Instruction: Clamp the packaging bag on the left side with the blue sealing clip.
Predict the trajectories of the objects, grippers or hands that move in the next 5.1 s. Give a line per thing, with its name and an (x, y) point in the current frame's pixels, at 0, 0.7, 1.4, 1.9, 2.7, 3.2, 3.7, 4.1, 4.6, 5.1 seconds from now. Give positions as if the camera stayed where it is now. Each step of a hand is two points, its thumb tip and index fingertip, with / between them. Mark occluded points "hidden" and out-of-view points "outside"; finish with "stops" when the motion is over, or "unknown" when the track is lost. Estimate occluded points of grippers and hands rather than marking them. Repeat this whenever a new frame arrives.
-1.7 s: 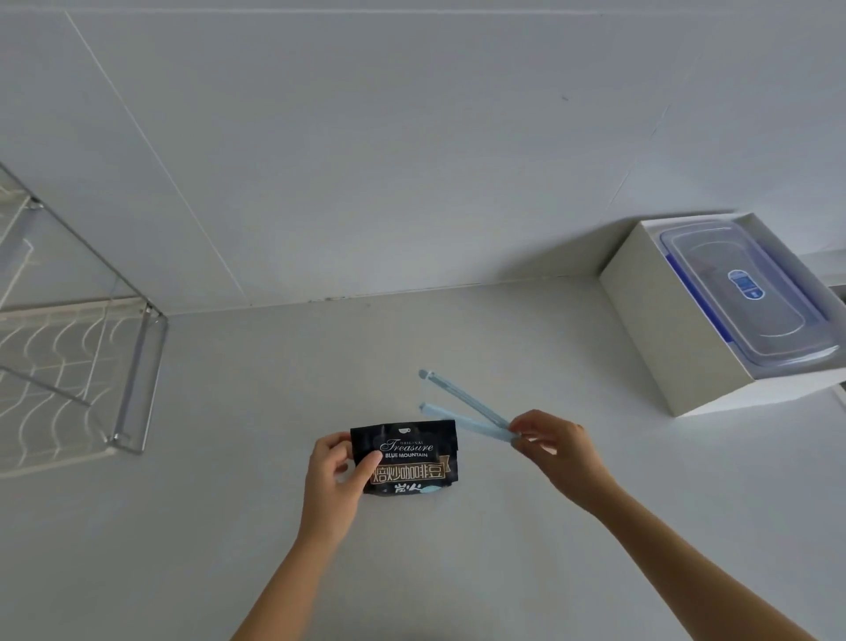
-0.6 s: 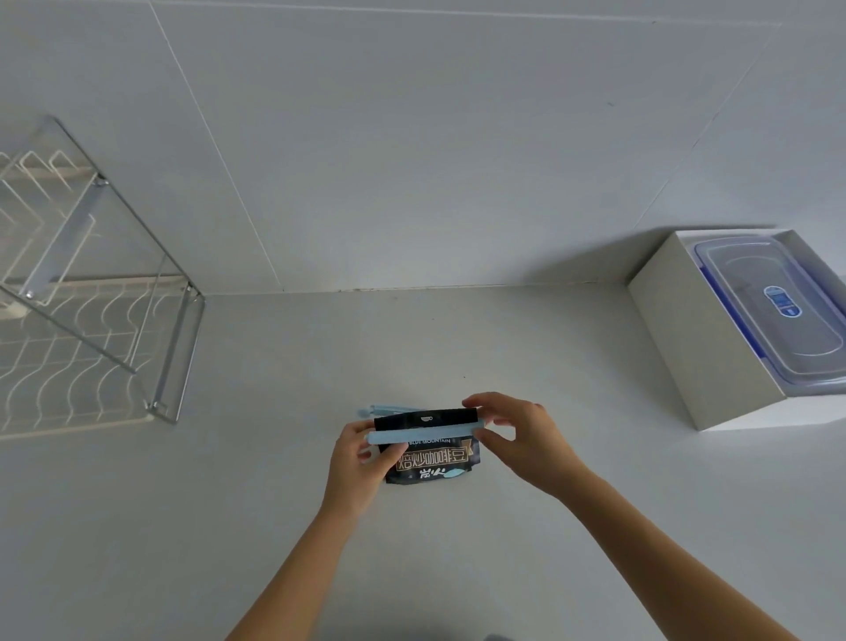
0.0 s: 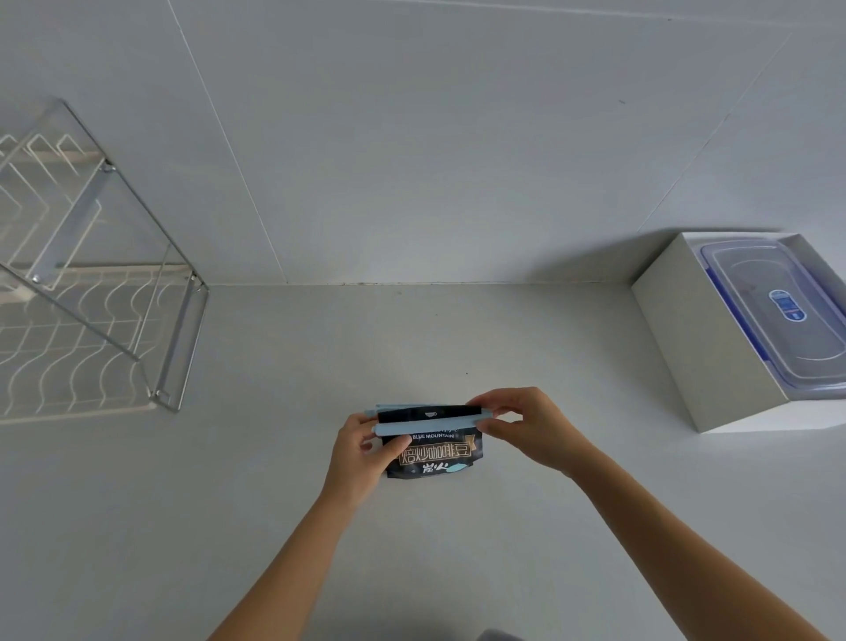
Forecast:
light blue sealing clip: (431, 424) (428, 420) (418, 419) (421, 416) (422, 420) (413, 419) (399, 417) stops
left hand: (408, 435)/(401, 416) (405, 425)/(396, 416) (400, 417)/(400, 418) (402, 412)/(394, 410) (412, 423)/(403, 409) (376, 409)/(390, 406) (398, 420)/(395, 413) (388, 418)/(391, 419) (381, 424)/(381, 422) (381, 424)/(374, 430)
right hand: (480, 420)/(465, 411) (477, 412)/(466, 403) (424, 408)/(425, 400) (431, 398)/(430, 400) (396, 435)/(389, 409) (398, 433)/(374, 412) (398, 436)/(386, 413) (391, 431)/(387, 418) (393, 424)/(386, 412) (386, 425)/(376, 414)

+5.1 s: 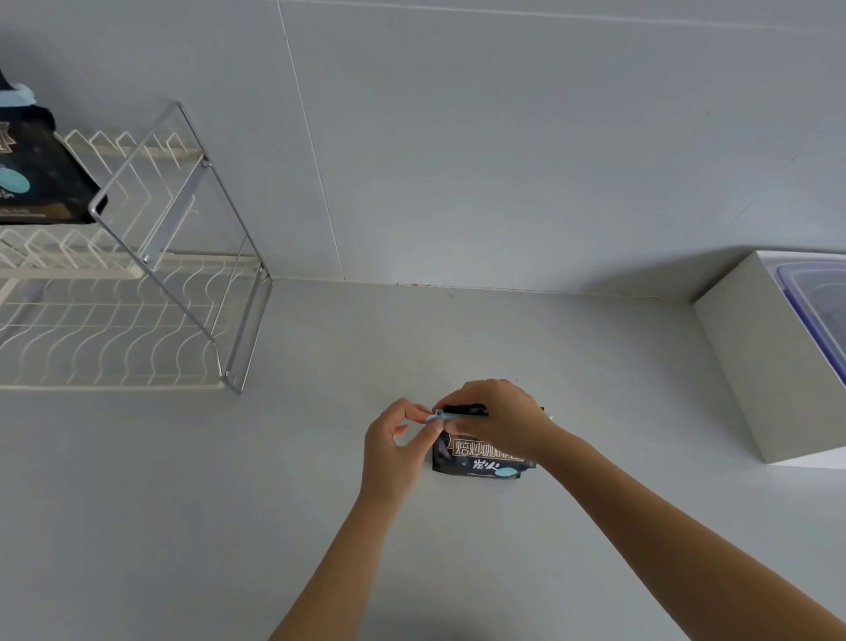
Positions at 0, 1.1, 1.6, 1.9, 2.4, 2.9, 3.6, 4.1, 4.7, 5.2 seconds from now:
small black coffee bag: (481, 448) (477, 455) (470, 453) (466, 463) (470, 461) (467, 467) (466, 452) (484, 457) (480, 464) (482, 471)
light blue sealing clip: (456, 416) (473, 428) (460, 433) (461, 447) (458, 440) (453, 451) (466, 436) (504, 438) (488, 446) (497, 452)
left hand: (438, 421)/(432, 426) (438, 410)/(435, 400) (442, 411)/(446, 414) (428, 425)/(431, 434) (442, 425)/(455, 416) (444, 436)/(446, 435) (423, 427)/(418, 422) (515, 414)/(511, 408) (495, 421)/(496, 426) (510, 434)/(490, 439)
right hand: (443, 422)/(433, 411) (444, 433)/(436, 416) (444, 418)/(448, 420) (446, 420)/(443, 425) (449, 416)/(451, 414) (445, 430)/(451, 437) (521, 420)/(515, 416) (514, 424)/(514, 420) (506, 433)/(505, 426) (506, 440)/(505, 436)

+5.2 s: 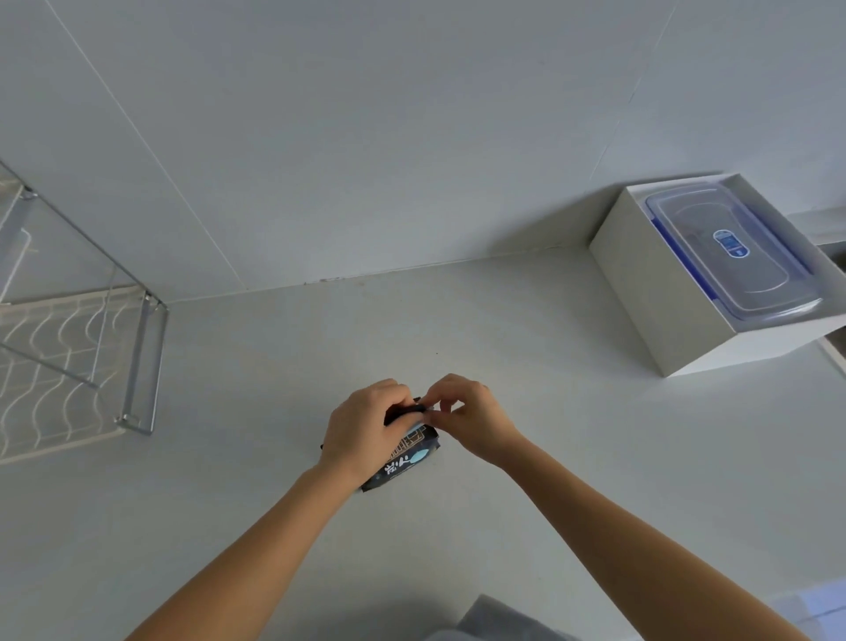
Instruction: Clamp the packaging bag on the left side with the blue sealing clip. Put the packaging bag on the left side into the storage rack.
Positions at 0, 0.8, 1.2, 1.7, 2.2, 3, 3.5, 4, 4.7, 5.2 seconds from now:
small black coffee bag: (400, 451) (386, 448) (382, 458) (385, 452) (384, 460) (383, 450) (386, 438) (381, 413) (8, 293) outside
light blue sealing clip: (412, 430) (386, 439) (380, 448) (381, 443) (334, 448) (376, 442) (382, 427) (373, 393) outside outside
left hand: (421, 410)/(402, 419) (370, 441)/(372, 424) (370, 444)/(365, 436) (363, 437)/(357, 429) (365, 437)/(358, 430) (362, 438)/(352, 424) (359, 426)/(358, 421) (367, 414)/(358, 408) outside outside
right hand: (422, 416)/(419, 411) (408, 413)/(396, 392) (374, 426)/(372, 423) (377, 424)/(376, 429) (340, 429)/(349, 424) (376, 413)/(379, 398) (405, 457)/(404, 411) (396, 408)/(409, 389) (42, 284)/(100, 248) outside

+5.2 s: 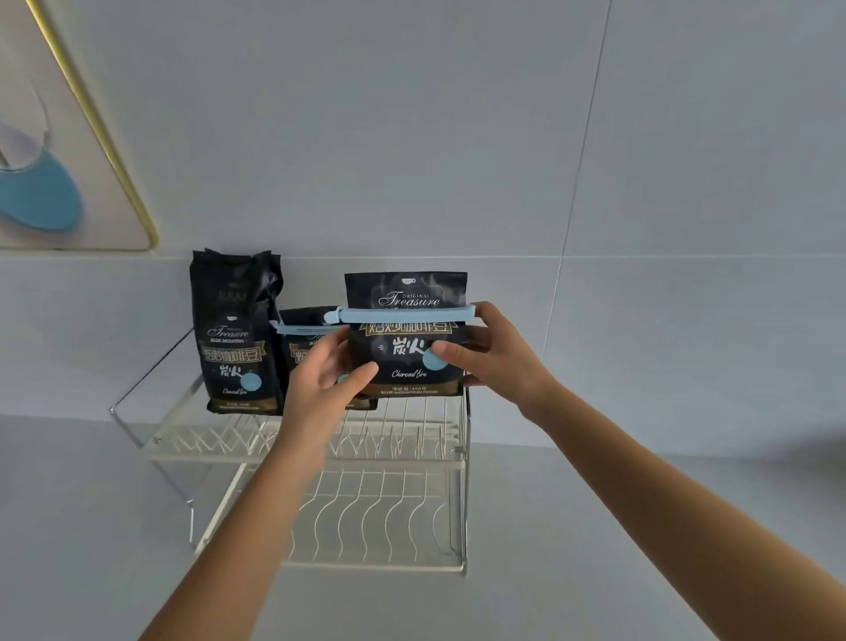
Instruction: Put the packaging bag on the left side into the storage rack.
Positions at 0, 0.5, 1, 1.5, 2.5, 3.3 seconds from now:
small black coffee bag: (406, 336) (402, 366) (416, 375) (414, 366) stops
light blue sealing clip: (402, 315) (398, 348) (411, 359) (408, 351) stops
left hand: (377, 365)/(363, 326) (372, 391)/(365, 359) (387, 388)/(374, 366) (389, 371)/(370, 384) (387, 392)/(387, 388) (397, 398)/(386, 371)
right hand: (434, 344)/(452, 319) (421, 368)/(441, 336) (454, 342)/(447, 337) (418, 376)/(425, 320) (420, 366)/(422, 308) (414, 362)/(434, 303)

